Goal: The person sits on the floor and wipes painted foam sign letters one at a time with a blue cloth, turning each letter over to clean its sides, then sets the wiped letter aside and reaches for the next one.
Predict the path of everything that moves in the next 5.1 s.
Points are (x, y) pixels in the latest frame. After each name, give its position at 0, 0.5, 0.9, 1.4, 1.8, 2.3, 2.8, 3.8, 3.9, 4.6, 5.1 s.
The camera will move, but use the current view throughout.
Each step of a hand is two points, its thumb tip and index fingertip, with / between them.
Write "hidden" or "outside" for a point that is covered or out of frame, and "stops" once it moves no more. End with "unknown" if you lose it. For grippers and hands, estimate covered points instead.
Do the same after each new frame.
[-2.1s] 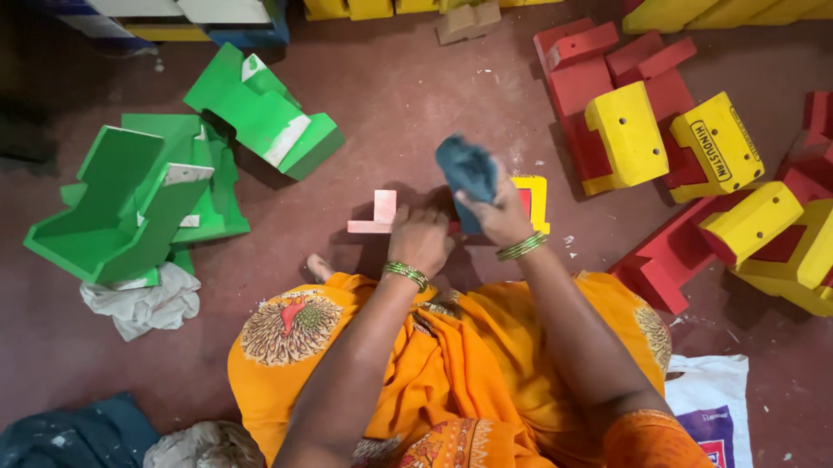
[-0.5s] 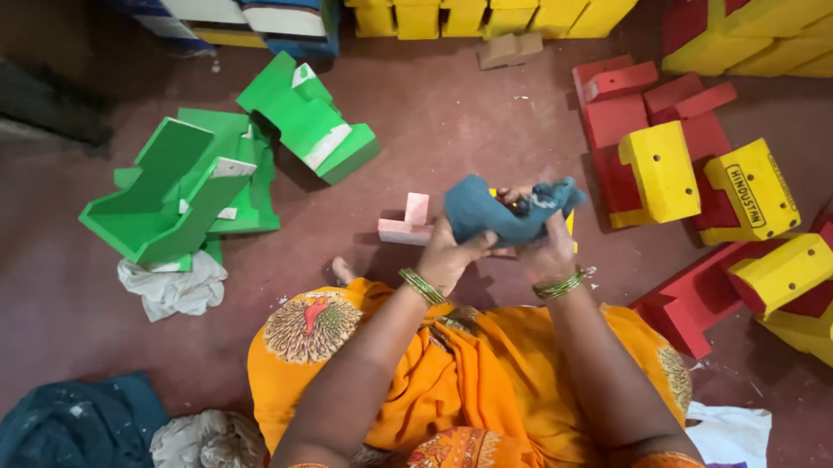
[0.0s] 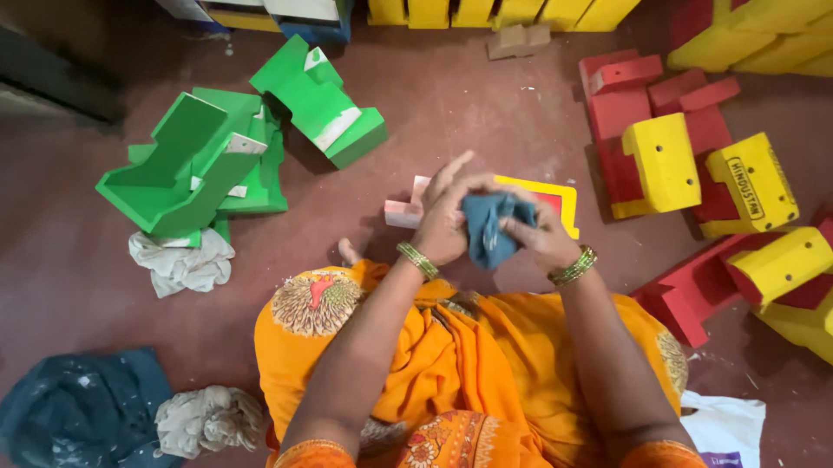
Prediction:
small blue cloth: (493, 225) (559, 225) (558, 264) (556, 303) (531, 283) (542, 266) (507, 206) (512, 297) (500, 277) (501, 266) (539, 283)
red and yellow toy truck body: (482, 208) (488, 242) (491, 270) (461, 272) (456, 267) (498, 212) (499, 208) (501, 208) (500, 207) (500, 203) (506, 209)
left hand: (484, 220)/(485, 188) (479, 255)/(481, 209) (483, 271)/(438, 239) (461, 268)/(442, 263) (464, 262)/(455, 251) (504, 220)/(483, 185) (487, 300)/(475, 226) (475, 296)/(477, 232) (473, 293)/(491, 245) (479, 301)/(478, 235) (508, 274)/(478, 202)
right hand: (499, 224)/(489, 191) (524, 260)/(548, 220) (532, 280)/(526, 262) (535, 319)/(543, 299) (524, 308)/(534, 268) (526, 284)/(549, 244) (514, 227)/(507, 189) (509, 320)/(500, 292) (501, 300)/(491, 270) (497, 285)/(492, 255) (536, 306)/(535, 269)

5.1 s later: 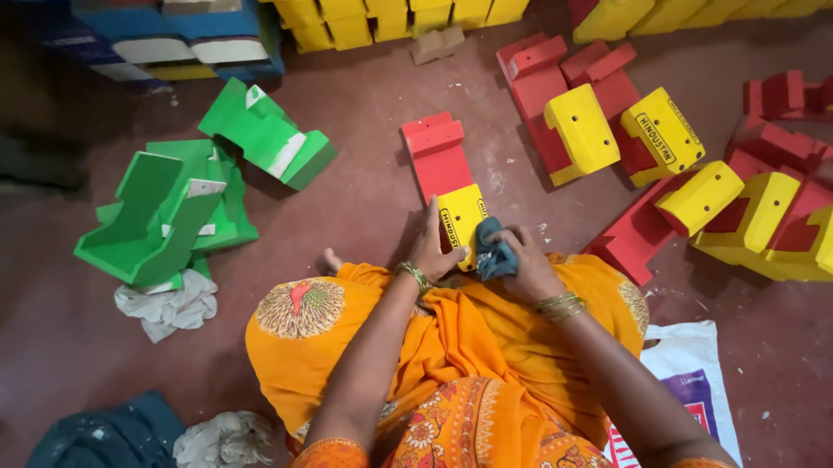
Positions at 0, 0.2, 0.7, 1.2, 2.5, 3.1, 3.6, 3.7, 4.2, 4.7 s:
small blue cloth: (493, 250) (478, 213) (485, 247) (469, 225) (489, 184) (479, 191) (473, 181) (477, 194) (476, 181) (476, 184)
left hand: (468, 248)/(429, 191) (469, 250)/(428, 190) (467, 251)/(431, 191) (458, 223)/(436, 186) (454, 213)/(426, 190) stops
right hand: (496, 271)/(487, 238) (481, 226)/(477, 193) (492, 266)/(483, 235) (479, 253)/(470, 219) (477, 187)/(478, 188) (483, 208)/(479, 190) (478, 196)/(483, 168) (478, 208)/(479, 186) (480, 196)/(487, 166) (480, 205)/(484, 180)

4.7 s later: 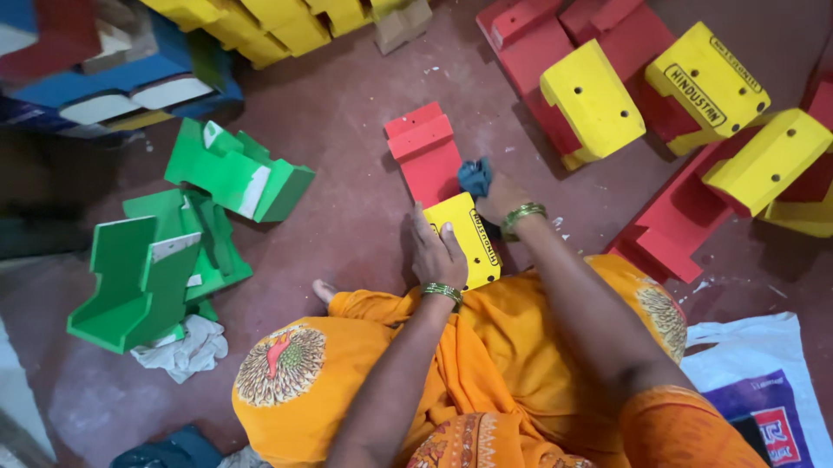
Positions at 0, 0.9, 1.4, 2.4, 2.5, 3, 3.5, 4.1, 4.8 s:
small blue cloth: (475, 178) (424, 269) (351, 186) (472, 119) (475, 153) (425, 178) (402, 193) (413, 206) (422, 237)
left hand: (448, 222)/(415, 201) (387, 278)/(425, 241) (341, 183)/(328, 168) (452, 151)/(477, 130) (458, 164)/(483, 156) (408, 194)/(422, 186) (405, 231)/(412, 198) (412, 220)/(416, 195) (428, 234)/(405, 225)
right hand: (483, 203)/(486, 171) (430, 262)/(416, 235) (431, 246)/(428, 196) (436, 255)/(427, 207) (435, 255)/(427, 208) (435, 260)/(412, 216) (435, 260)/(413, 218) (434, 247)/(432, 187) (463, 234)/(463, 186)

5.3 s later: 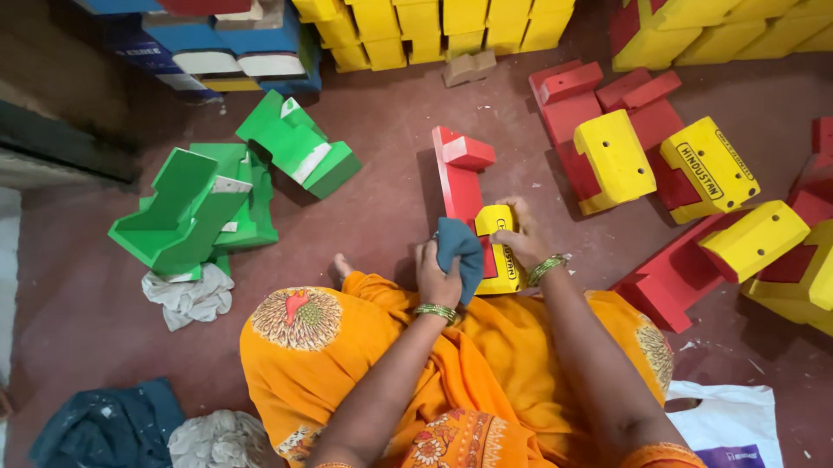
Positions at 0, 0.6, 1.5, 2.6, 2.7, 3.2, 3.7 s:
small blue cloth: (459, 255) (461, 207) (476, 279) (474, 186) (471, 133) (473, 206) (479, 254)
red and yellow toy truck body: (475, 212) (481, 212) (479, 210) (502, 206) (505, 210) (502, 204) (490, 204)
left hand: (457, 256)/(440, 236) (470, 209)/(435, 190) (481, 293)/(454, 267) (485, 179)/(462, 169) (481, 129)/(452, 120) (475, 215)/(461, 197) (478, 243)/(485, 229)
right hand: (491, 236)/(496, 206) (495, 217)/(505, 194) (491, 211)/(504, 187) (522, 204)/(535, 197) (523, 205)/(534, 199) (523, 203)/(535, 198) (510, 238)/(519, 203)

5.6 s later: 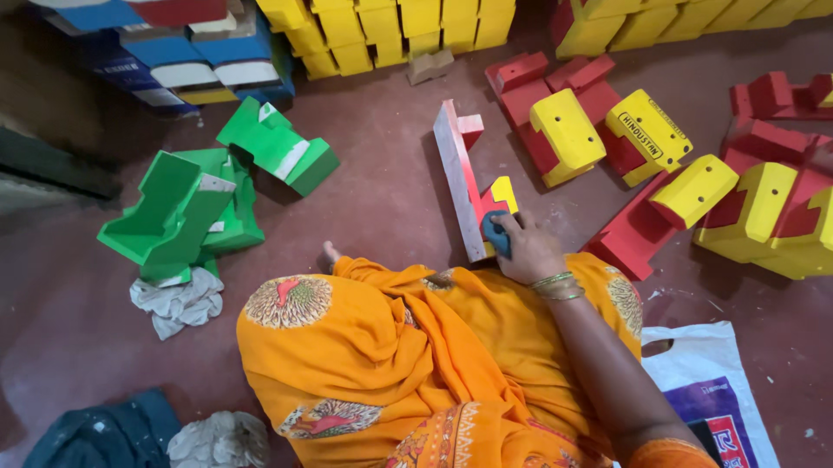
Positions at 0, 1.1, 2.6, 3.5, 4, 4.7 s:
small blue cloth: (496, 233) (486, 228) (489, 208) (538, 215) (507, 219) (450, 204)
red and yellow toy truck body: (471, 185) (464, 177) (466, 176) (473, 181) (429, 194) (414, 178)
right hand: (502, 250)/(495, 216) (492, 248)/(485, 219) (497, 223)/(491, 200) (536, 194)/(549, 187) (499, 205)/(514, 190) (457, 227)/(442, 200)

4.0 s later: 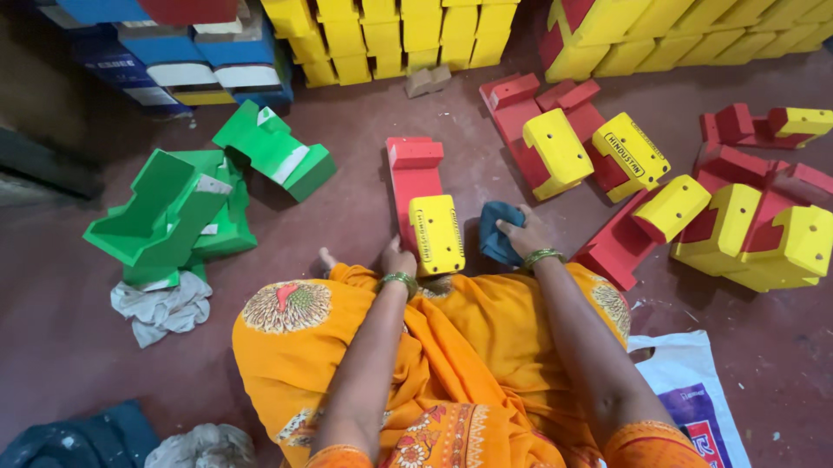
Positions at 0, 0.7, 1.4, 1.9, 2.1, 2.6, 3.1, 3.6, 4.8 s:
small blue cloth: (500, 230) (448, 214) (402, 225) (405, 168) (409, 194) (439, 256) (456, 250) (430, 257) (449, 229)
red and yellow toy truck body: (424, 204) (411, 188) (409, 185) (409, 188) (407, 191) (409, 188) (410, 176) stops
left hand: (410, 239)/(404, 214) (439, 243)/(391, 213) (432, 239)/(394, 218) (432, 240)/(393, 216) (393, 210)/(371, 198) (428, 238)/(435, 204) (432, 221)/(437, 186) (430, 220)/(437, 186) (436, 224)/(424, 184)
right hand: (493, 217)/(506, 203) (453, 237)/(440, 210) (415, 239)/(394, 228) (416, 183)/(403, 168) (427, 220)/(407, 202) (421, 295)/(406, 286) (441, 275)/(438, 269) (432, 272)/(426, 268) (447, 224)/(445, 211)

